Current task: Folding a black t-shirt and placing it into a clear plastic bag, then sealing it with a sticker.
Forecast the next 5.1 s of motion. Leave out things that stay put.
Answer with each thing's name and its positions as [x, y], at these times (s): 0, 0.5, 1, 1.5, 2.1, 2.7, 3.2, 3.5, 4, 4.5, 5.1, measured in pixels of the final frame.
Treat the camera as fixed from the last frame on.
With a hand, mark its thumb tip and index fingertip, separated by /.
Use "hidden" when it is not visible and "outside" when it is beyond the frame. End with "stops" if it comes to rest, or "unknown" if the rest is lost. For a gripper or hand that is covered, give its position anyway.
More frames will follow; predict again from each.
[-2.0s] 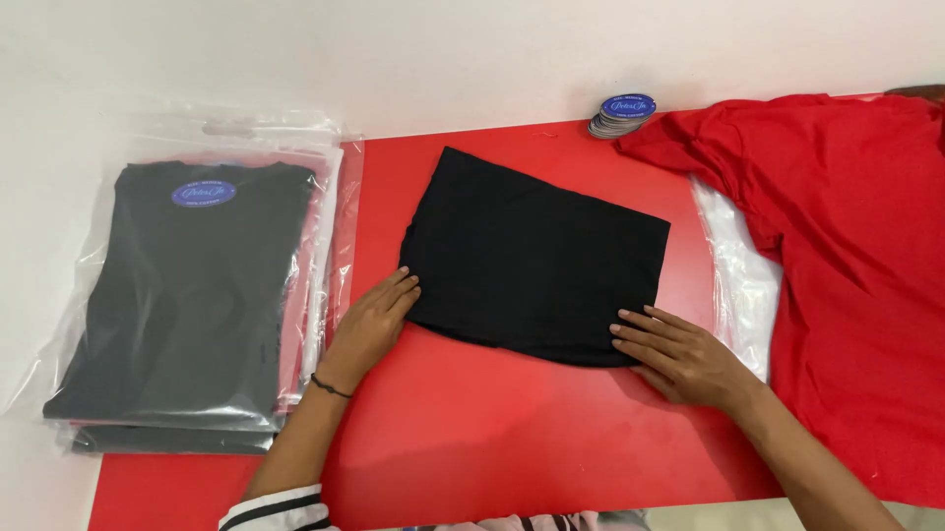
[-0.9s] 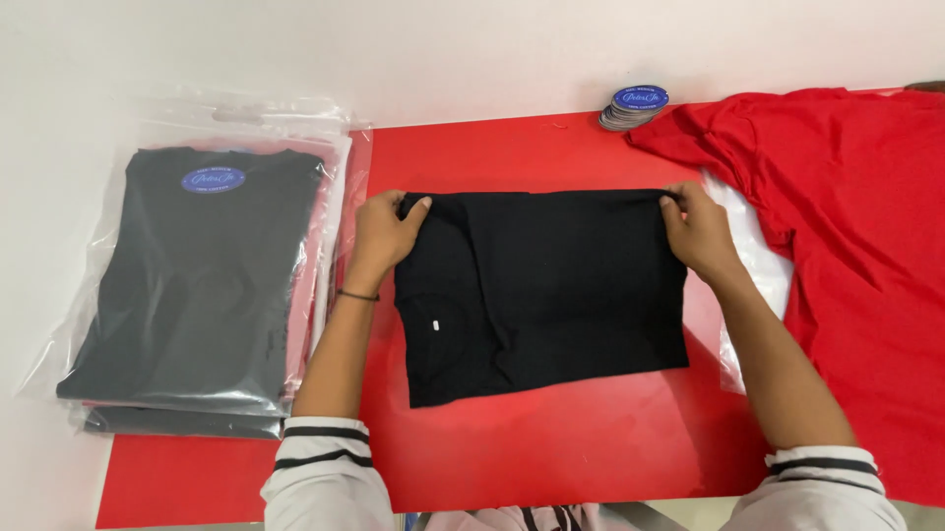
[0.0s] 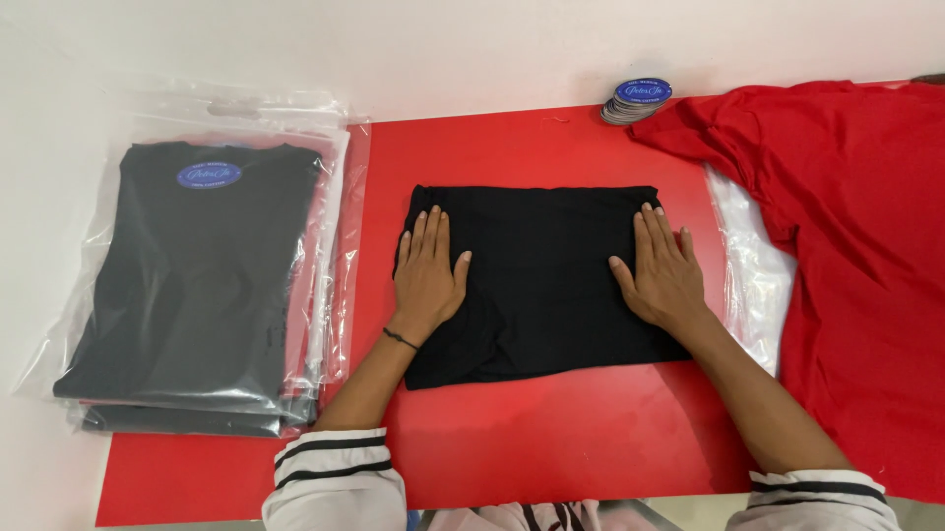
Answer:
folded black t-shirt: [537, 280] [534, 280] [539, 275] [526, 279] [512, 274] [509, 281] stops
left hand: [467, 253]/[444, 218] [479, 244]/[471, 205] [518, 270]/[487, 210] [514, 267]/[476, 218] [467, 224]/[434, 187] [468, 236]/[422, 193] [466, 236]/[419, 196] [414, 225]/[395, 192] [415, 258]/[405, 266] [408, 208]/[401, 211] [401, 185]/[385, 184]
right hand: [611, 258]/[637, 219] [579, 250]/[596, 205] [606, 239]/[628, 199] [613, 267]/[621, 229] [605, 311]/[615, 303] [554, 170]/[558, 130] [555, 147]/[562, 142] [549, 169]/[574, 150] [563, 241]/[580, 239] [564, 194]/[587, 181] [552, 167]/[580, 149]

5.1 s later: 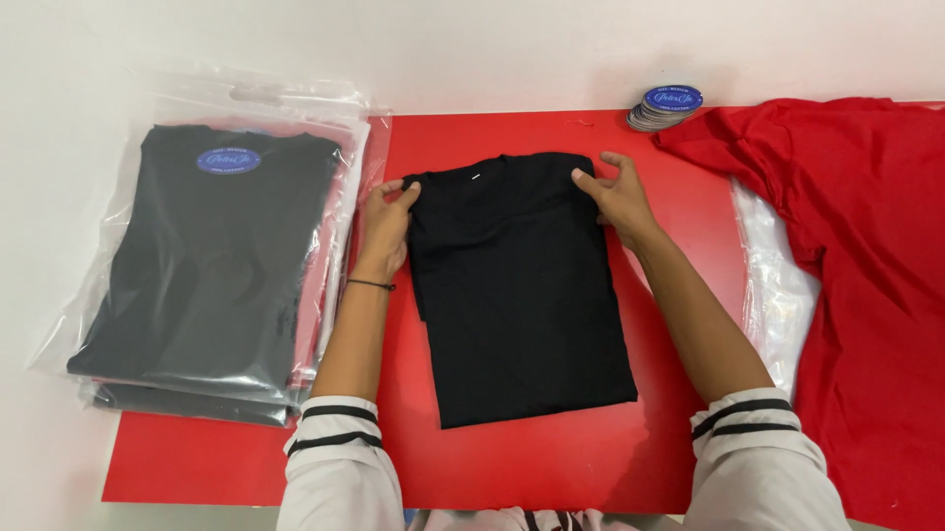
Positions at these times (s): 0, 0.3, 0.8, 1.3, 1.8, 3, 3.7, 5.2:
left hand: [421, 182]/[405, 180] [428, 169]/[405, 151] [418, 159]/[398, 158] [417, 152]/[412, 143] [419, 142]/[401, 141] [440, 264]/[426, 266] [435, 264]/[424, 263] [432, 157]/[425, 177]
right hand: [576, 172]/[605, 155] [576, 154]/[591, 125] [568, 149]/[590, 143] [586, 151]/[576, 145] [571, 138]/[579, 120] [583, 279]/[599, 274] [584, 271]/[594, 276] [575, 158]/[591, 172]

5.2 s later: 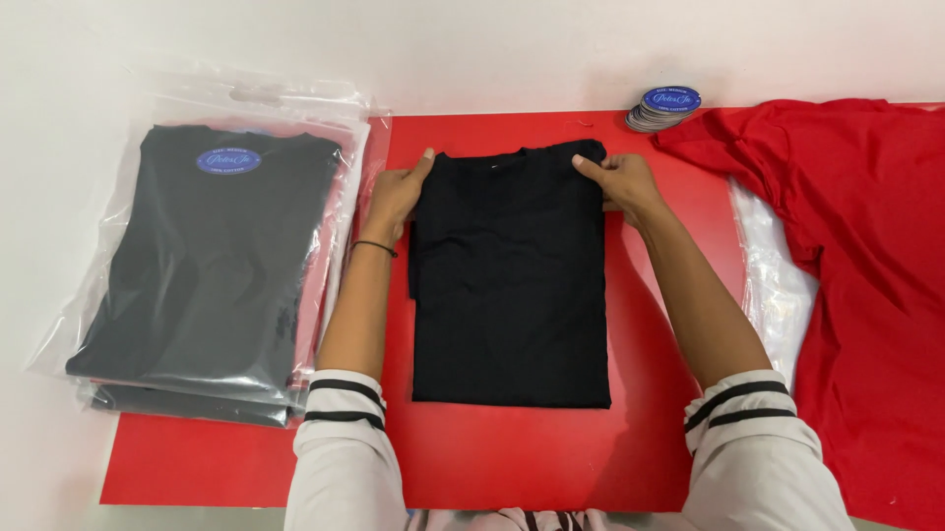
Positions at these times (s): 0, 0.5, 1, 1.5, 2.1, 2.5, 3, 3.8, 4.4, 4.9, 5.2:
folded black t-shirt: [509, 277] [509, 268] [509, 258] [508, 255] [507, 256] [508, 256] [510, 266] stops
left hand: [432, 158]/[425, 178] [426, 139]/[421, 147] [408, 136]/[402, 135] [406, 123]/[402, 131] [421, 118]/[413, 113] [406, 127]/[401, 117] [432, 177]/[410, 171] [437, 260]/[408, 243] [439, 247]/[424, 250] [431, 250]/[420, 260] [441, 303]/[430, 289]
right hand: [574, 160]/[591, 174] [587, 139]/[575, 148] [585, 133]/[585, 133] [588, 107]/[590, 122] [559, 116]/[564, 126] [577, 121]/[574, 129] [587, 148]/[615, 136] [604, 250]/[613, 247] [594, 275]/[607, 251] [595, 279]/[610, 253] [602, 297]/[617, 266]

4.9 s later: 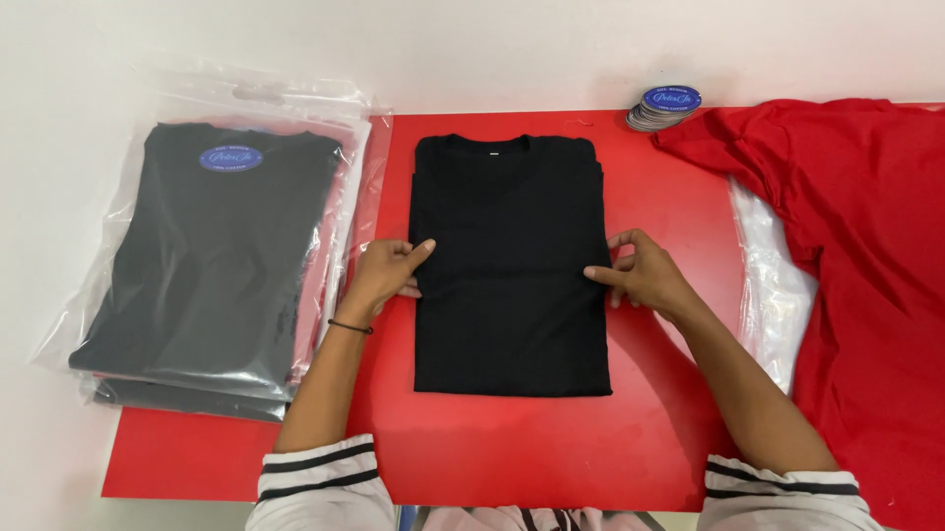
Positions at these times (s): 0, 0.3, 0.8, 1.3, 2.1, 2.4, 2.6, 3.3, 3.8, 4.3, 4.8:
left hand: [431, 247]/[420, 257] [440, 299]/[429, 285] [430, 323]/[426, 328] [435, 340]/[419, 344] [423, 376]/[415, 346] [422, 388]/[415, 353] [414, 273]/[404, 265] [446, 172]/[428, 171] [439, 174]/[429, 172] [434, 159]/[425, 170] [440, 163]/[408, 152]
right hand: [593, 276]/[609, 251] [601, 294]/[615, 263] [597, 323]/[613, 275] [601, 337]/[615, 298] [611, 380]/[618, 325] [619, 381]/[621, 335] [617, 311]/[624, 280] [577, 182]/[603, 164] [583, 171]/[597, 157] [591, 165]/[613, 147] [597, 165]/[610, 145]

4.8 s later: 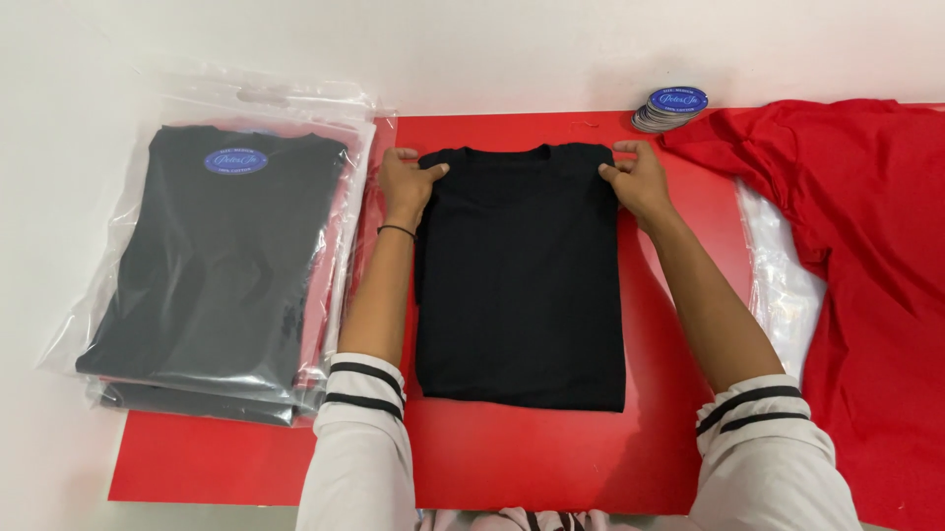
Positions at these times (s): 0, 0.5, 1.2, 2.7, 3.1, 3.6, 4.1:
left hand: [444, 166]/[412, 155] [443, 185]/[416, 157] [435, 349]/[420, 344] [425, 387]/[413, 369] [434, 341]/[421, 343] [427, 283]/[421, 294] [487, 314]/[491, 274]
right hand: [603, 168]/[616, 148] [603, 183]/[634, 157] [615, 334]/[614, 332] [623, 387]/[621, 366] [625, 352]/[620, 343] [611, 239]/[619, 248] [565, 300]/[588, 245]

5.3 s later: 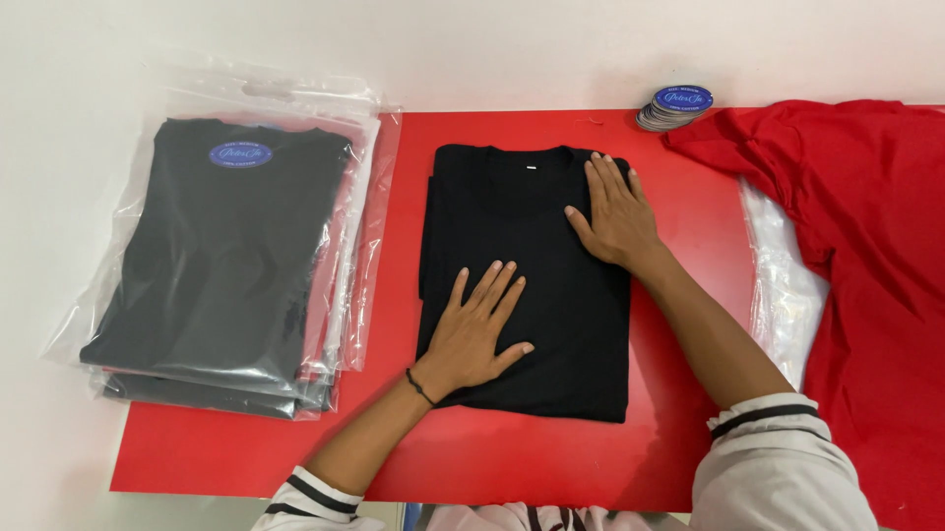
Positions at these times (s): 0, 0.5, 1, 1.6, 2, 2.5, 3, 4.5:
folded black t-shirt: [527, 280] [545, 284] [555, 280] [562, 269] [565, 261] [573, 252] stops
left hand: [534, 347]/[524, 280] [468, 293]/[468, 247] [533, 328]/[498, 260] [527, 243]/[498, 201] [516, 232]/[488, 191] [512, 226]/[511, 185] [528, 305]/[522, 251] [508, 256]/[496, 214]
right hand: [565, 208]/[588, 166] [650, 266]/[694, 270] [560, 257]/[560, 211] [561, 238]/[567, 191] [601, 217]/[617, 176] [622, 207]/[641, 167] [594, 304]/[610, 247] [569, 204]/[586, 155]

